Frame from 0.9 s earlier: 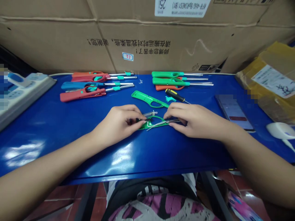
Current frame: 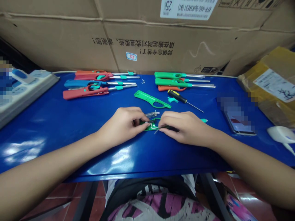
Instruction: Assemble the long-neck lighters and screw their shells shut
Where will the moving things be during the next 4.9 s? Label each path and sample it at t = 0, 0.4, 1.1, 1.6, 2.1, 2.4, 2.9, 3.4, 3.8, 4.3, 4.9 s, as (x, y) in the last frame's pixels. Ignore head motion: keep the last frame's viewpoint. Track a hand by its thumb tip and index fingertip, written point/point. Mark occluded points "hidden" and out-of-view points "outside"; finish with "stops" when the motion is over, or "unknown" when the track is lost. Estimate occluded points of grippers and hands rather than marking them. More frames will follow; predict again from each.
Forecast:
right hand: (162, 129)/(160, 130) (166, 137)/(166, 139) (168, 132)/(165, 132) (167, 132)/(163, 130) (167, 132)/(163, 128) (168, 131)/(164, 130) (167, 131)/(163, 130) (162, 131)/(160, 130) (171, 135)/(167, 138) (167, 132)/(164, 130) (167, 131)/(163, 129)

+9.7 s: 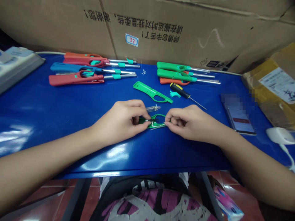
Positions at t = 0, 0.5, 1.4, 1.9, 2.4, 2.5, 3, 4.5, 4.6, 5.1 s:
teal plastic trigger: (175, 95) (175, 95) (176, 102) (167, 106) (161, 120) (161, 119) (159, 121) (158, 122) (158, 122) (157, 125)
left hand: (149, 122)/(150, 123) (149, 122)/(150, 122) (149, 123)/(150, 122) (149, 122)/(151, 122) (151, 123)/(151, 123) (150, 123)/(151, 123) (152, 122)/(153, 122) (151, 122)/(154, 123) (151, 122)/(154, 123) (147, 132)/(151, 128)
right hand: (169, 124)/(169, 127) (169, 124)/(168, 128) (176, 103)/(173, 100) (168, 107)/(164, 101) (163, 121)/(161, 118) (162, 122)/(161, 119) (160, 121)/(159, 119) (167, 125)/(168, 128) (167, 126)/(169, 129) (164, 129)/(167, 131)

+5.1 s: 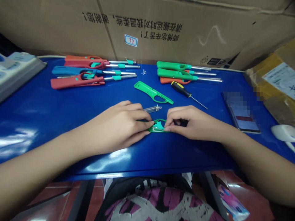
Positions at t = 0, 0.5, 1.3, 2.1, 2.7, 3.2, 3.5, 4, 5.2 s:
open green lighter body with metal neck: (158, 128) (159, 125) (161, 123) (164, 122) (164, 120) (164, 121) (164, 122) (159, 122) (160, 118)
teal plastic trigger: (159, 126) (159, 126) (161, 118) (161, 120) (162, 120) (162, 121) (163, 121) (163, 117) (163, 117)
left hand: (149, 133)/(153, 129) (148, 130)/(156, 122) (147, 128)/(162, 123) (150, 128)/(158, 120) (145, 128)/(161, 118) (144, 129)/(161, 119) (145, 128)/(163, 120) (150, 113)/(153, 107) (157, 107)/(153, 106)
right hand: (166, 129)/(169, 132) (170, 127)/(171, 126) (165, 127)/(163, 124) (171, 115)/(175, 115) (177, 121)/(178, 123) (180, 124)/(175, 125) (178, 123)/(174, 125) (165, 126)/(166, 124) (165, 114)/(168, 113)

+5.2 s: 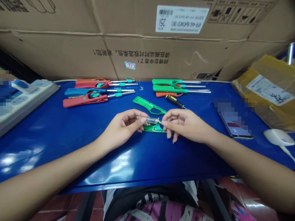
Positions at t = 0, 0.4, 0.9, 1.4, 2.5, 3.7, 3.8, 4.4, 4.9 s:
clear gas tank: (150, 121) (150, 122) (148, 125) (146, 125) (148, 129) stops
left hand: (152, 120)/(149, 118) (153, 122)/(150, 120) (154, 127)/(153, 128) (151, 125)/(150, 129) (152, 129)/(153, 131) (151, 130)/(157, 124) (150, 129)/(157, 121) (151, 129)/(154, 122) (151, 130)/(157, 124)
right hand: (160, 125)/(163, 124) (158, 128)/(161, 125) (160, 130)/(161, 125) (160, 126)/(162, 133) (161, 129)/(159, 136) (162, 129)/(159, 132) stops

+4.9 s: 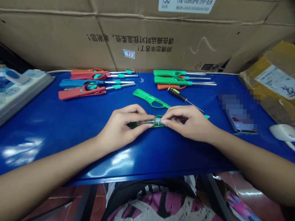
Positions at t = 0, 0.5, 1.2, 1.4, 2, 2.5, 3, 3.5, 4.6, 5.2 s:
clear gas tank: (147, 122) (148, 123) (148, 122) (146, 123) (144, 124) (143, 126) (143, 125) (142, 124) (142, 124) (148, 120)
left hand: (152, 124)/(159, 118) (153, 126)/(159, 119) (154, 125)/(157, 118) (151, 125)/(156, 120) (146, 127)/(148, 126) (148, 129)/(149, 128) (147, 126)/(149, 126) (148, 126)/(148, 125) (146, 124)/(148, 123) (143, 118)/(145, 119)
right hand: (163, 122)/(162, 124) (163, 120)/(162, 124) (163, 121)/(164, 124) (164, 125)/(160, 119) (163, 127)/(158, 117) (162, 129)/(154, 120) (161, 138)/(151, 121) (162, 126)/(153, 121) (162, 130)/(151, 123) (164, 125)/(154, 116)

